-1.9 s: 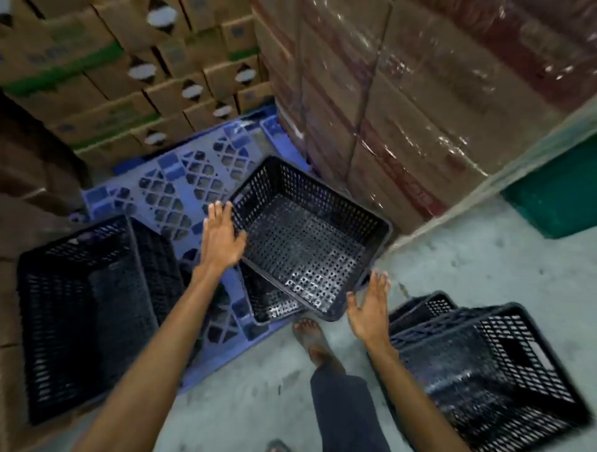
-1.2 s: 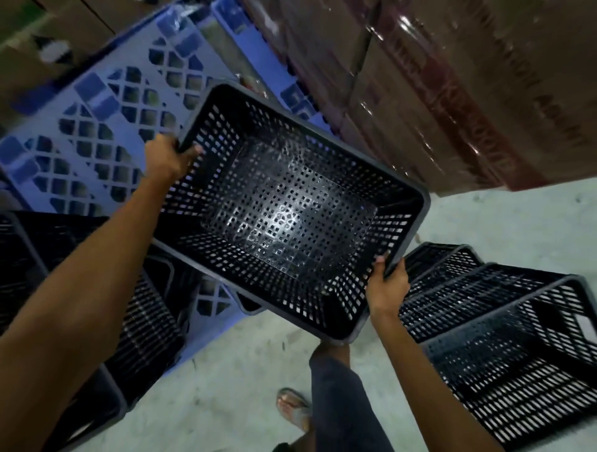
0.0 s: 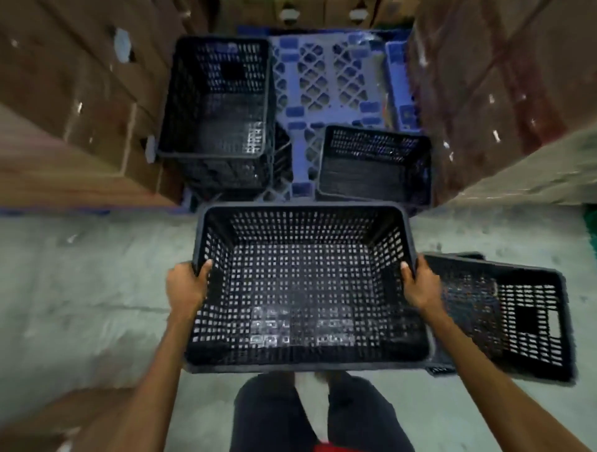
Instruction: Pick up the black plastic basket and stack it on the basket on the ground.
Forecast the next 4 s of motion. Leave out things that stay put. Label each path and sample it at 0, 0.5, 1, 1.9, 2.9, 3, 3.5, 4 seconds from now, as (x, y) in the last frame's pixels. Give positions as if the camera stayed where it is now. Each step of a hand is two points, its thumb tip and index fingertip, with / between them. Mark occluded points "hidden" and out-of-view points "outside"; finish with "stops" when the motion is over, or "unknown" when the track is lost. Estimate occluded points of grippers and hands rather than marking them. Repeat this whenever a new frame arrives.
black plastic basket: (306, 287) (299, 309) (306, 281) stops
black plastic basket: (375, 168) (375, 168) (375, 168) (375, 168) (375, 168) (375, 168) (356, 186) (362, 180)
left hand: (210, 260)/(196, 283) (239, 293)/(234, 308) (257, 273)/(252, 286) (295, 311)/(286, 298) (327, 184)/(319, 169) (321, 181)/(314, 169) (319, 167)/(313, 167) (313, 158)/(308, 162)
right hand: (405, 264)/(411, 261) (356, 282)/(361, 284) (357, 269)/(362, 266) (352, 298)/(360, 279) (409, 188)/(420, 174) (407, 187)/(418, 176) (417, 184)/(431, 185) (438, 189)/(441, 191)

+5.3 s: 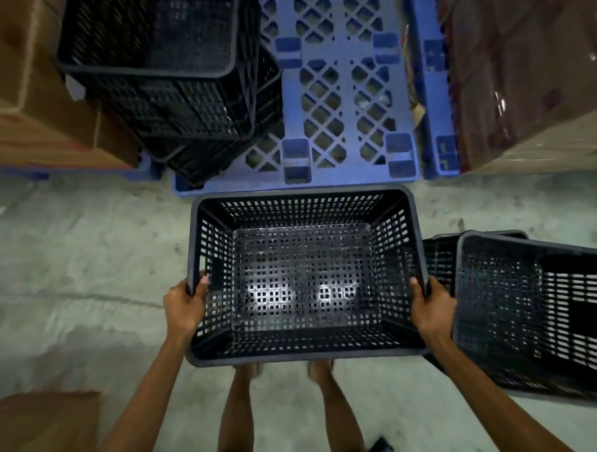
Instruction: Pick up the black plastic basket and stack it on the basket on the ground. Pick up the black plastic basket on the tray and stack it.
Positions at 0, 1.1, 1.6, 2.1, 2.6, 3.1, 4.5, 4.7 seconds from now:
black plastic basket: (306, 277) (313, 262) (306, 259) (307, 261) (313, 269) stops
black plastic basket: (163, 56) (163, 56) (163, 56) (163, 56) (163, 56) (163, 56) (231, 103) (230, 109)
left hand: (204, 276)/(202, 283) (225, 265)/(220, 268) (219, 263)/(195, 243) (230, 266)/(217, 237) (258, 277)/(232, 249) (111, 197)/(76, 140) unknown
right hand: (417, 277)/(419, 290) (410, 269)/(411, 275) (398, 267)/(416, 247) (392, 257)/(406, 231) (381, 278)/(392, 245) (382, 163)/(374, 106) (164, 88)/(166, 112) (177, 95)/(175, 117)

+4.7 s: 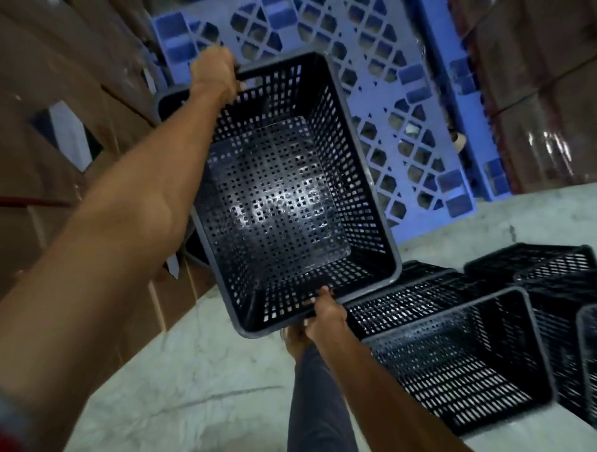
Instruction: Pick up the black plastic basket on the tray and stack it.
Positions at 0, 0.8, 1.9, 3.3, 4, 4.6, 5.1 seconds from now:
black plastic basket: (278, 191) outside outside (526, 432) (533, 417) stops
left hand: (242, 82)/(224, 71) outside outside outside outside outside outside
right hand: (320, 286)/(315, 299) outside outside outside outside outside outside

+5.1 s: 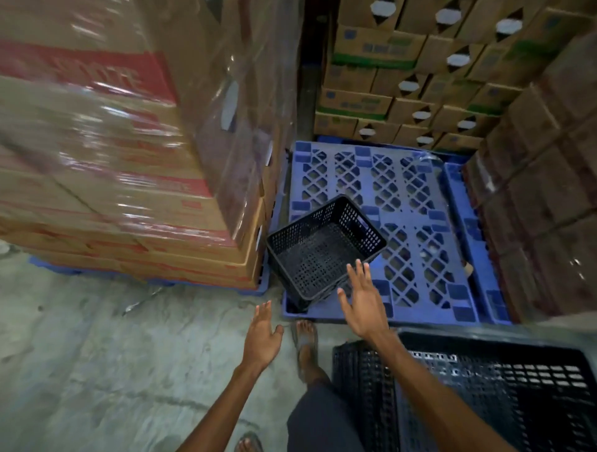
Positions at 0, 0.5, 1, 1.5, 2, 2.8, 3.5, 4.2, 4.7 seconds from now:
black plastic basket: (325, 250) (325, 250) (323, 248) (343, 228) (408, 184) (528, 324) (509, 363) (497, 368) (493, 364)
left hand: (278, 323)/(266, 299) (290, 257)/(271, 257) (288, 270)/(289, 276) (293, 241)/(290, 250) (289, 198)/(287, 209) (430, 336)/(405, 354) (485, 410)/(430, 390) (484, 447)/(487, 378) (506, 450)/(495, 391)
right hand: (340, 286)/(351, 262) (351, 219)/(358, 206) (363, 219)/(369, 218) (403, 196)/(405, 202) outside outside outside outside outside

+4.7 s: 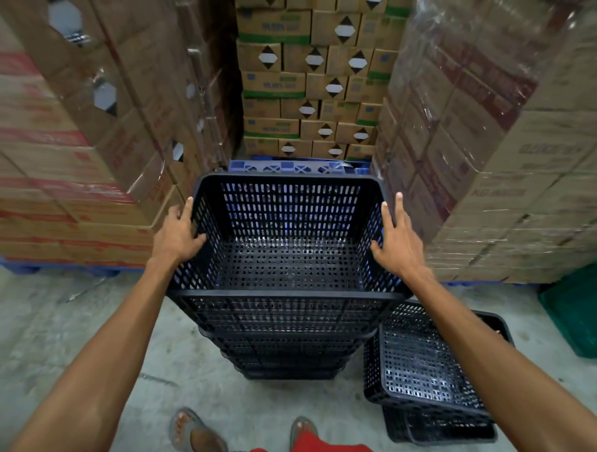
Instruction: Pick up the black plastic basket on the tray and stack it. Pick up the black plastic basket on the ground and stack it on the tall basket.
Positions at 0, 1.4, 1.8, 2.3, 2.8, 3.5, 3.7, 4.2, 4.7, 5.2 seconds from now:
black plastic basket: (289, 250) (302, 309) stops
black plastic basket: (434, 359) (434, 359) (434, 359) (434, 359) (428, 350) (438, 360) (472, 351) outside outside (330, 131)
left hand: (206, 236)/(189, 197) (328, 186)/(315, 152) (482, 331)/(484, 294) (431, 365)/(419, 344) (391, 347)/(372, 335) (392, 337)/(382, 344) (416, 323)/(398, 328) (536, 182)/(493, 187) outside/(312, 64) (49, 51)/(44, 96)
right hand: (373, 243)/(388, 205) (411, 228)/(426, 212) (528, 356)/(556, 350) (530, 384)/(546, 380) (518, 370)/(534, 361) (548, 365)/(543, 367) outside outside unknown

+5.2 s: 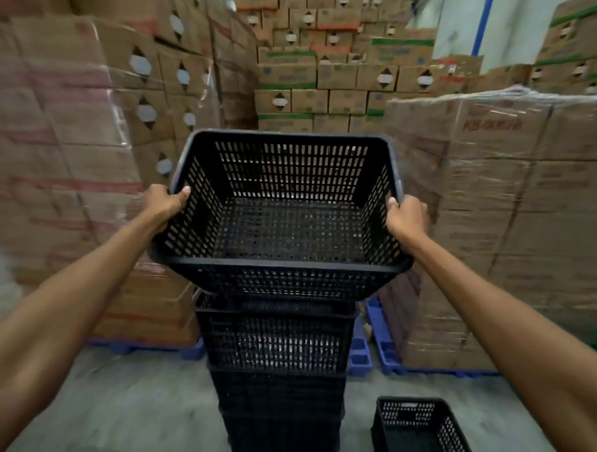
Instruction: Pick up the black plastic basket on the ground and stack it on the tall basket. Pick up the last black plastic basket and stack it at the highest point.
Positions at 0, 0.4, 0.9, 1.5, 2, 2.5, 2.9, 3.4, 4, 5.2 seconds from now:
black plastic basket: (283, 212) (270, 233) (276, 244) (277, 245) (277, 247) (277, 246) (272, 245) (272, 245) hidden hidden
black plastic basket: (418, 429) (418, 429) (418, 429) (418, 429) (418, 429) (418, 429) (418, 429) (418, 429) (418, 429) (465, 416)
left hand: (189, 188)/(177, 201) (192, 202)/(180, 208) (207, 209)/(197, 219) (209, 207)/(200, 219) (209, 221)/(203, 197) (204, 216)/(201, 199) (224, 196)/(222, 193) (447, 216)/(445, 210) (438, 378)/(430, 374) (425, 366)/(416, 363)
right hand: (395, 197)/(401, 207) (362, 205)/(368, 208) (354, 218)/(356, 216) (353, 218)/(358, 217) (339, 217)/(352, 206) (327, 219)/(353, 202) (349, 197)/(358, 211) (482, 300)/(484, 319) outside outside

